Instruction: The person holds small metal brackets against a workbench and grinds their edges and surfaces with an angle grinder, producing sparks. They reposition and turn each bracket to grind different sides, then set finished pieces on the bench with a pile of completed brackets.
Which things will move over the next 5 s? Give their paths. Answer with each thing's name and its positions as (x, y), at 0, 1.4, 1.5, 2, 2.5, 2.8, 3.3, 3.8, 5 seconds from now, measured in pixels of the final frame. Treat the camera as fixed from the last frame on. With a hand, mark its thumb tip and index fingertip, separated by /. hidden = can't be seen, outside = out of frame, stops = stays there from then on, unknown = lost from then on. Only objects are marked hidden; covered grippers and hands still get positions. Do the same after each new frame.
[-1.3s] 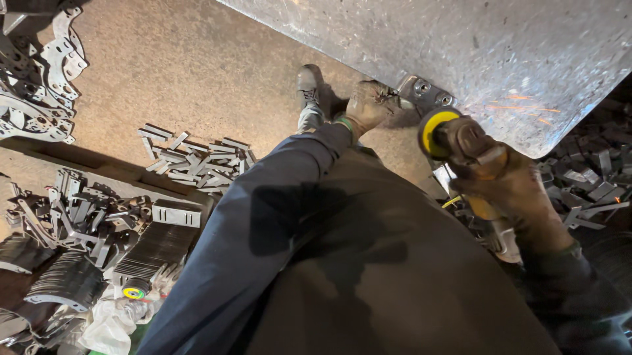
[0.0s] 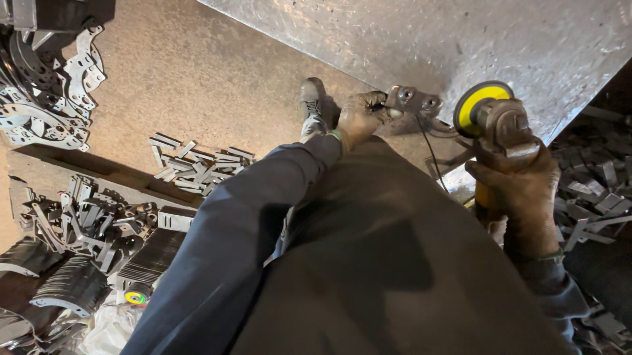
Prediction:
angle grinder with yellow disc: (501, 133) (545, 159) (544, 159) (548, 180) (557, 175) (558, 170) (522, 163) (530, 176) (521, 168)
metal angle bracket with holes: (413, 102) (476, 124) (481, 128) (481, 143) (468, 135) (470, 136) (461, 136) (490, 144) (479, 135)
left hand: (397, 112)/(395, 107) (464, 130)/(485, 120) (454, 138)/(485, 125) (451, 162)/(472, 155) (465, 135)/(462, 133) (463, 128)/(462, 131) (454, 124)/(447, 135) (474, 149)/(493, 141) (470, 131)/(480, 128)
right hand: (472, 163)/(497, 138) (510, 191)/(548, 157) (504, 191)/(540, 160) (515, 215)/(533, 175) (518, 202)/(542, 169) (517, 198)/(551, 167) (487, 191)/(535, 160) (499, 210)/(521, 182) (488, 198)/(535, 166)

